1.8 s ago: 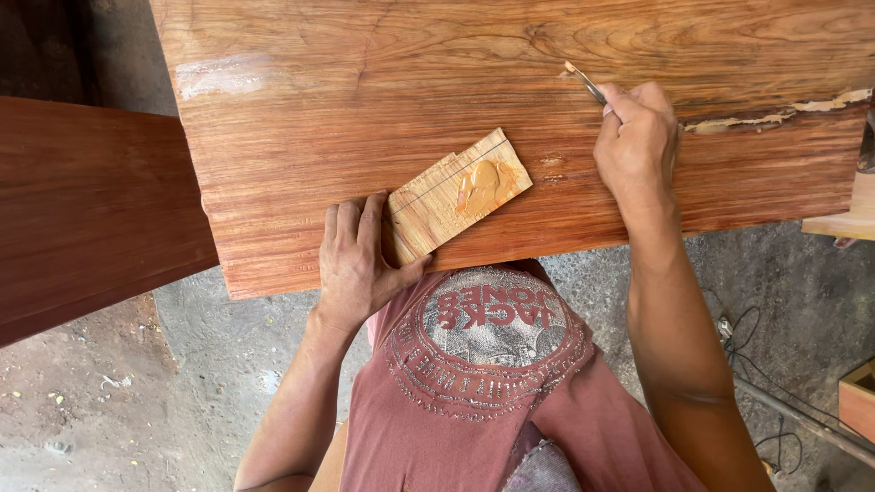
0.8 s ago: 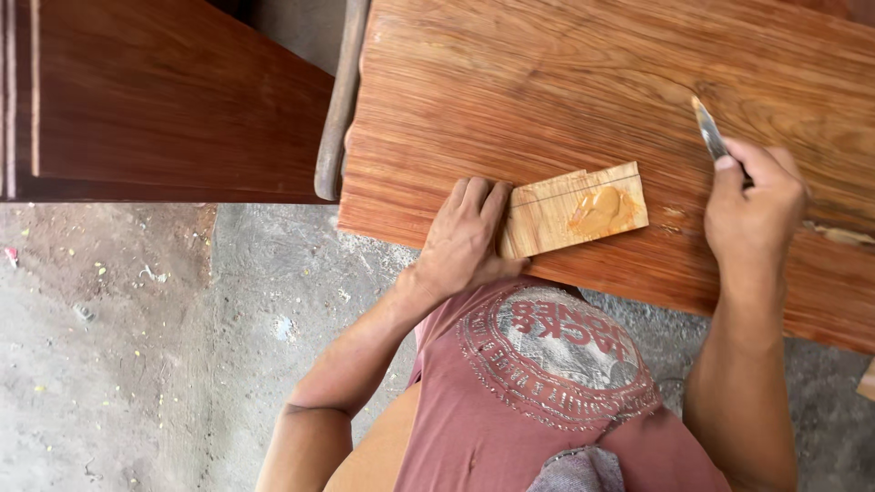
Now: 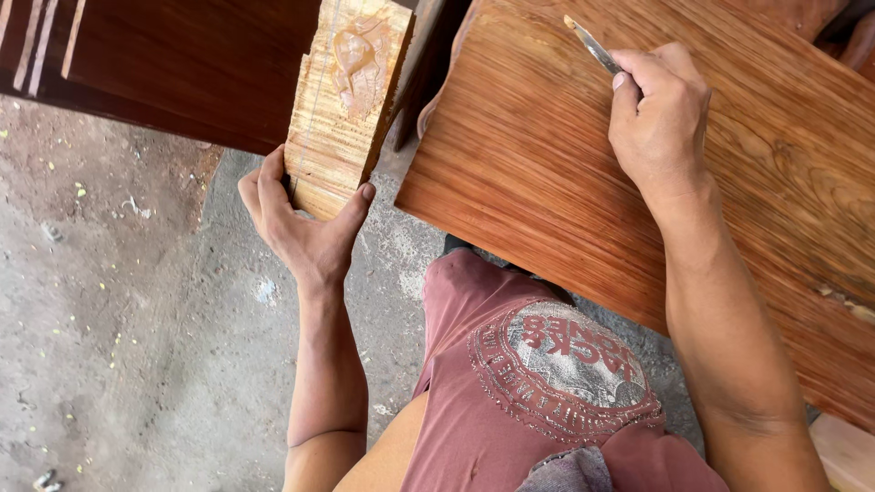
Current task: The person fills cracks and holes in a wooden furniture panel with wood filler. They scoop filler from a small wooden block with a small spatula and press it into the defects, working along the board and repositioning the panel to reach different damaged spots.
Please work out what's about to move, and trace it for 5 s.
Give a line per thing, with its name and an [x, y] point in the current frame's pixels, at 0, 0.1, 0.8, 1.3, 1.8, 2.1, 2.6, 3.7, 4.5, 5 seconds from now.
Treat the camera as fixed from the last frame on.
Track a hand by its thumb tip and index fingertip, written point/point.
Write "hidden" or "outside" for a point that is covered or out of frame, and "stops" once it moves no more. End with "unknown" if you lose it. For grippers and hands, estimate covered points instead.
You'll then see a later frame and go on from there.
small wooden block with filler: [346, 104] [334, 115] [347, 135] [499, 155] [592, 203] [621, 228] [598, 280] [693, 266] [792, 343] [770, 319]
small metal spatula: [604, 57] [591, 62] [624, 178] [713, 333] [698, 400] [714, 405] [724, 420] [860, 384] outside outside
left hand: [367, 187]/[286, 149] [357, 195]/[277, 160] [366, 199]/[287, 159] [471, 220]/[431, 155] [540, 255]/[533, 198] [563, 269]/[568, 204] [542, 300]/[569, 234] [656, 325]/[642, 273] [733, 366]/[773, 307] [715, 349]/[757, 292]
right hand: [626, 79]/[615, 63] [608, 80]/[597, 65] [639, 191]/[632, 177] [713, 353]/[719, 339] [696, 414]/[708, 405] [705, 420]/[723, 411] [715, 436]/[732, 427] [851, 401]/[870, 389] outside outside

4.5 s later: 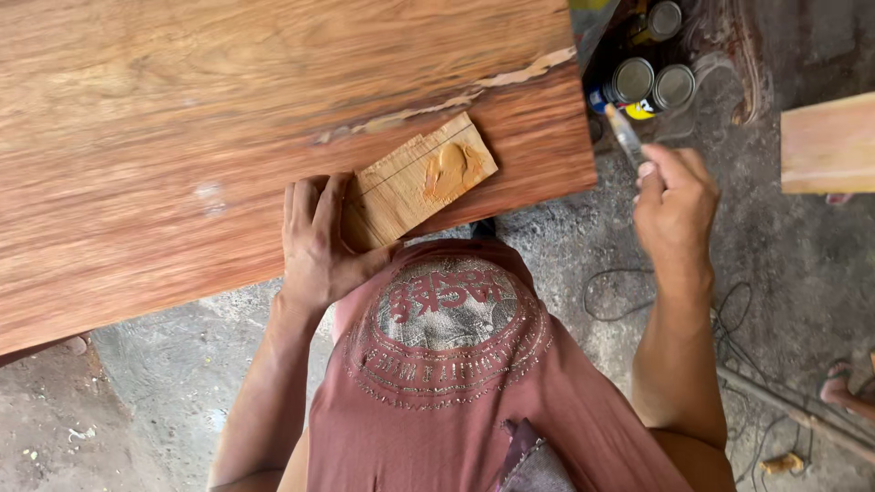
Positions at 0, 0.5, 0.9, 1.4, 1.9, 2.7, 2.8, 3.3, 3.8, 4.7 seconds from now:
small wooden block with filler: [416, 182] [418, 166] [391, 177] [394, 177] [396, 176] [399, 174] stops
small metal spatula: [630, 145] [616, 120] [602, 111] [593, 116] [596, 114] [593, 114] [587, 125] [585, 114] [579, 118] [568, 127]
left hand: [396, 244]/[345, 171] [393, 235]/[349, 163] [376, 246]/[324, 166] [379, 242]/[326, 167] [376, 241]/[330, 168] [381, 241]/[333, 166] [380, 241]/[333, 166] [381, 240]/[333, 167] stops
right hand: [646, 168]/[645, 152] [641, 125]/[631, 112] [625, 109]/[611, 103] [619, 119]/[599, 108] [624, 119]/[598, 112] [610, 116]/[591, 114] [609, 117]/[587, 115] [610, 119]/[585, 116] [605, 122]/[579, 117] [591, 127]/[569, 122]

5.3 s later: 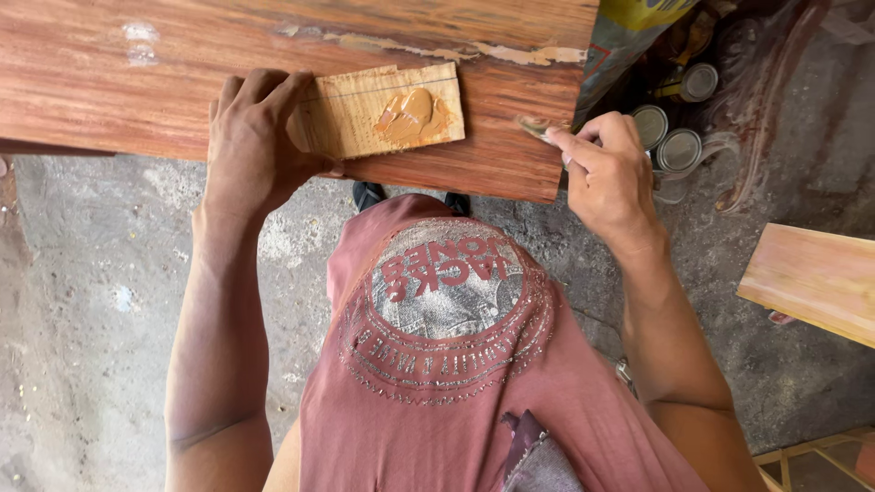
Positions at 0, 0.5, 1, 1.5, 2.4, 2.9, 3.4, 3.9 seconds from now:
small wooden block with filler: [380, 111] [379, 110] [379, 110] [381, 109] [384, 108] [376, 120] [372, 135] [374, 133]
small metal spatula: [554, 137] [538, 141] [542, 131] [529, 145] [540, 130] [524, 142] [490, 150] [522, 145]
left hand: [338, 175]/[308, 75] [337, 178]/[306, 74] [338, 177]/[306, 74] [340, 172]/[308, 72] [340, 172]/[309, 71] [331, 179]/[305, 80] [318, 174]/[301, 80] [322, 165]/[307, 81]
right hand: [571, 148]/[555, 132] [567, 154]/[550, 133] [558, 148]/[543, 127] [553, 158]/[538, 136] [553, 154]/[541, 133] [528, 163]/[517, 141] [514, 167]/[503, 143] [522, 168]/[513, 146]

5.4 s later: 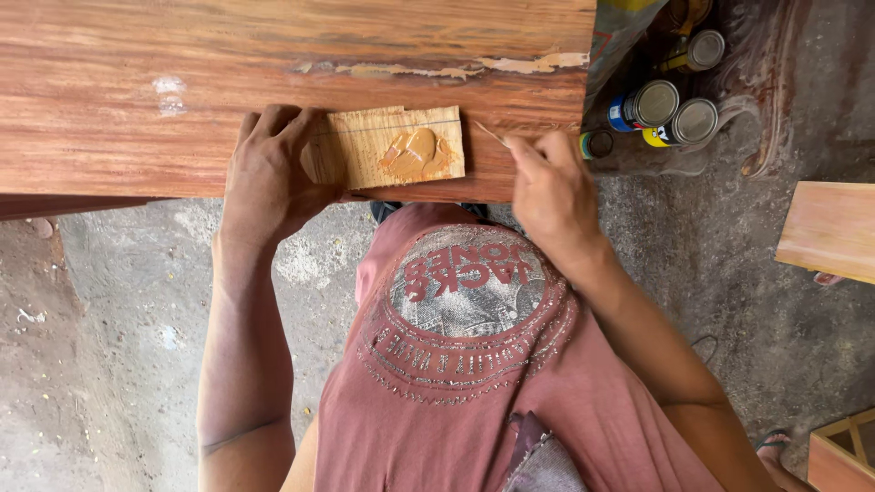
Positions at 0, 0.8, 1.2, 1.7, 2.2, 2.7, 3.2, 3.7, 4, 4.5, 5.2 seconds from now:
small wooden block with filler: [384, 146] [391, 148] [386, 157] [391, 152] [390, 148] [357, 152] [302, 157] [295, 160] [330, 153] [392, 146] [419, 145]
small metal spatula: [506, 141] [588, 144] [564, 152] [567, 149] [564, 147] [536, 166] [467, 167] [470, 175] [522, 158] [581, 130] [596, 155]
left hand: [336, 188]/[321, 108] [348, 204]/[328, 104] [342, 208]/[320, 115] [353, 207]/[328, 107] [348, 201]/[326, 107] [310, 206]/[296, 111] [268, 214]/[243, 118] [265, 214]/[240, 118] [286, 206]/[271, 112] [351, 200]/[329, 105] [379, 204]/[354, 102]
right hand: [535, 161]/[522, 137] [607, 160]/[589, 141] [592, 165]/[561, 148] [589, 157]/[565, 148] [586, 152]/[566, 138] [548, 177]/[540, 158] [474, 185]/[473, 164] [476, 192]/[466, 178] [528, 176]/[520, 156] [606, 134]/[578, 123] [630, 159]/[605, 142]

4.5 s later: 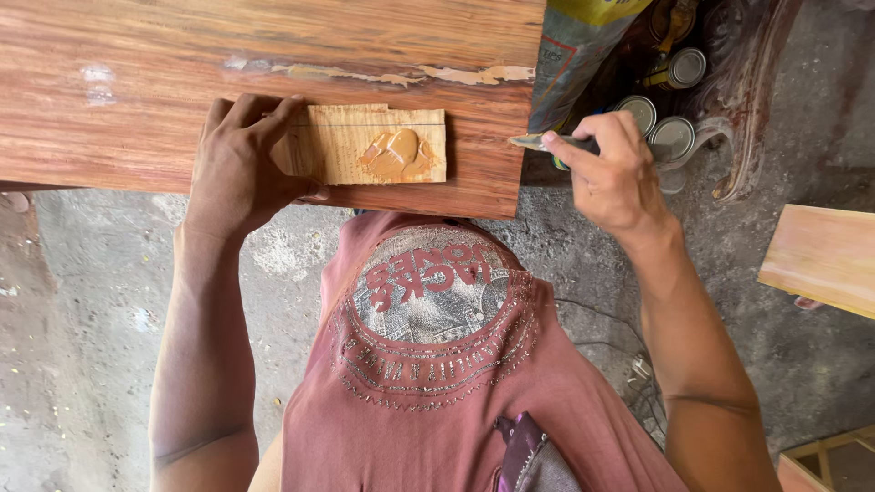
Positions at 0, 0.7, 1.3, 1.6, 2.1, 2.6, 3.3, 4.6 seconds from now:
small wooden block with filler: [362, 145] [388, 146] [393, 144] [396, 142] [395, 140] [387, 140] [394, 141] [412, 161]
small metal spatula: [550, 142] [563, 168] [556, 156] [547, 163] [584, 140] [574, 156] [578, 135] [524, 184]
left hand: [319, 196]/[299, 100] [346, 201]/[323, 99] [350, 199]/[325, 97] [354, 198]/[329, 96] [349, 196]/[327, 94] [344, 196]/[321, 93] [349, 197]/[327, 93] [363, 220]/[340, 113]
right hand: [574, 148]/[546, 136] [596, 174]/[572, 156] [564, 186]/[559, 156] [567, 185]/[559, 157] [597, 164]/[593, 138] [573, 172]/[570, 153] [590, 143]/[574, 132] [533, 210]/[539, 185]

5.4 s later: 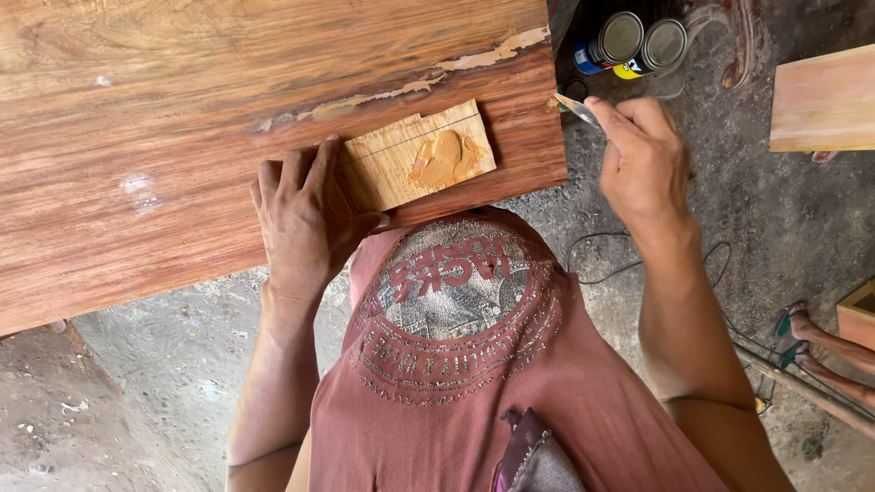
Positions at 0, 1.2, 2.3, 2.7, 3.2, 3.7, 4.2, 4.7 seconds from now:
small wooden block with filler: [413, 157] [388, 154] [370, 161] [382, 153] [385, 148] [378, 146] [314, 171] [366, 230]
small metal spatula: [585, 113] [541, 105] [477, 149] [500, 137] [552, 112] [474, 124] [616, 49] [524, 66]
left hand: [388, 227]/[334, 135] [364, 220]/[311, 132] [349, 226]/[287, 144] [358, 221]/[297, 137] [356, 217]/[298, 133] [357, 217]/[294, 127] [348, 252]/[257, 222] [418, 277]/[338, 293]
right hand: [603, 129]/[586, 106] [563, 113]/[549, 95] [493, 177]/[490, 146] [517, 166]/[512, 140] [529, 144]/[521, 116] [503, 142]/[491, 111] [617, 78]/[614, 43] [540, 78]/[518, 48]

